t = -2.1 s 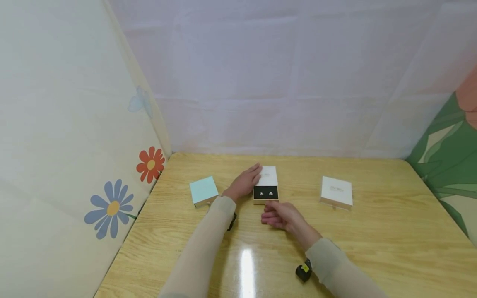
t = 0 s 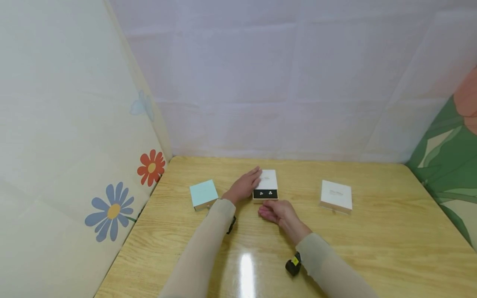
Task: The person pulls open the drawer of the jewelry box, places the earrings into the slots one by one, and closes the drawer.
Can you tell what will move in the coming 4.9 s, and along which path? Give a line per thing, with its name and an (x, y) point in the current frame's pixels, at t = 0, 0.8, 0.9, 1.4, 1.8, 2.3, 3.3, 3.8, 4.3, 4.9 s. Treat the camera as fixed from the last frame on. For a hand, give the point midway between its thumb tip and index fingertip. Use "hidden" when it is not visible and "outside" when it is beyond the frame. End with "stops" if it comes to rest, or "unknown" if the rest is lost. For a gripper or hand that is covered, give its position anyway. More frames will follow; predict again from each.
right hand: (266, 205) (266, 203) (266, 202) (266, 200) (266, 200) (266, 198) stops

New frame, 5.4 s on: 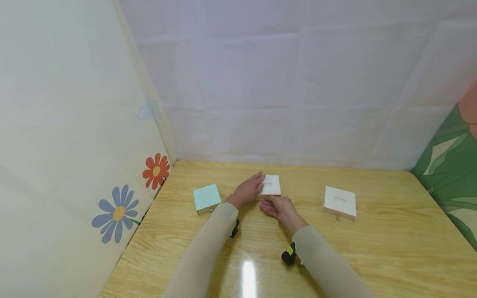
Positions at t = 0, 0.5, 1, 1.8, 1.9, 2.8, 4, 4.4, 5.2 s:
left hand: (269, 180) (269, 179) (254, 180) (227, 185) (225, 185) (208, 194) stops
right hand: (268, 199) (267, 199) (258, 200) (243, 206) (240, 207) (219, 215) (213, 215) stops

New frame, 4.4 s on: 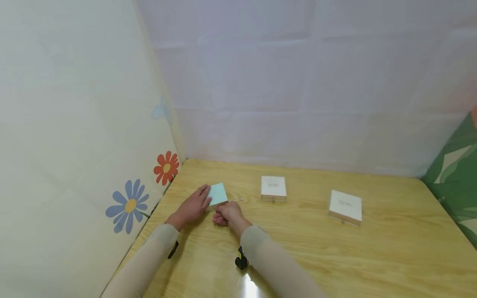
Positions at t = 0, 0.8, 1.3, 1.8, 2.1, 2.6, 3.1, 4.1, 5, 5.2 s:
right hand: (219, 213) (219, 214) (219, 215) (220, 217) (220, 218) (220, 220) (221, 222) (221, 225) (222, 229) (222, 230)

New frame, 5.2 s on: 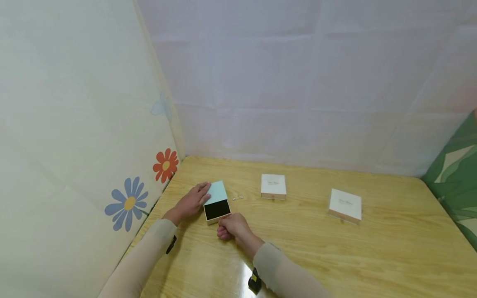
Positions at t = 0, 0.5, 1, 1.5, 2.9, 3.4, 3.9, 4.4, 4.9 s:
right hand: (221, 228) (221, 229) (222, 231) (221, 231) (247, 207) (246, 202) stops

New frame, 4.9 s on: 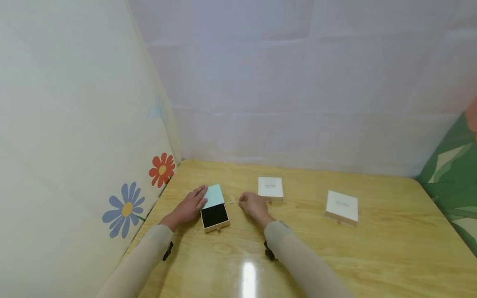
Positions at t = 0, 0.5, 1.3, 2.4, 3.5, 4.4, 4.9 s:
small silver earring: (239, 201) (239, 201) (238, 200) (232, 201) (222, 207) (219, 213) (219, 214)
right hand: (242, 205) (244, 205) (243, 203) (235, 204) (225, 210) (222, 216) (222, 219)

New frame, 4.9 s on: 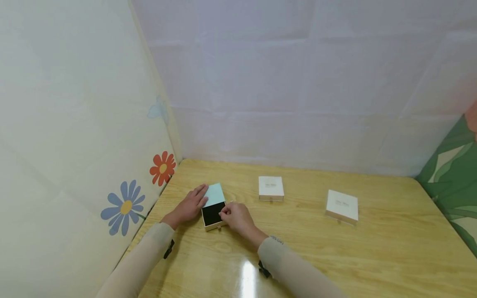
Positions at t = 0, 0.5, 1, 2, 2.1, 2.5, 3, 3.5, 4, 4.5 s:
right hand: (223, 217) (222, 219) (224, 221) (225, 219) (225, 218) (224, 219) (224, 220) (224, 221) (226, 212) (232, 205)

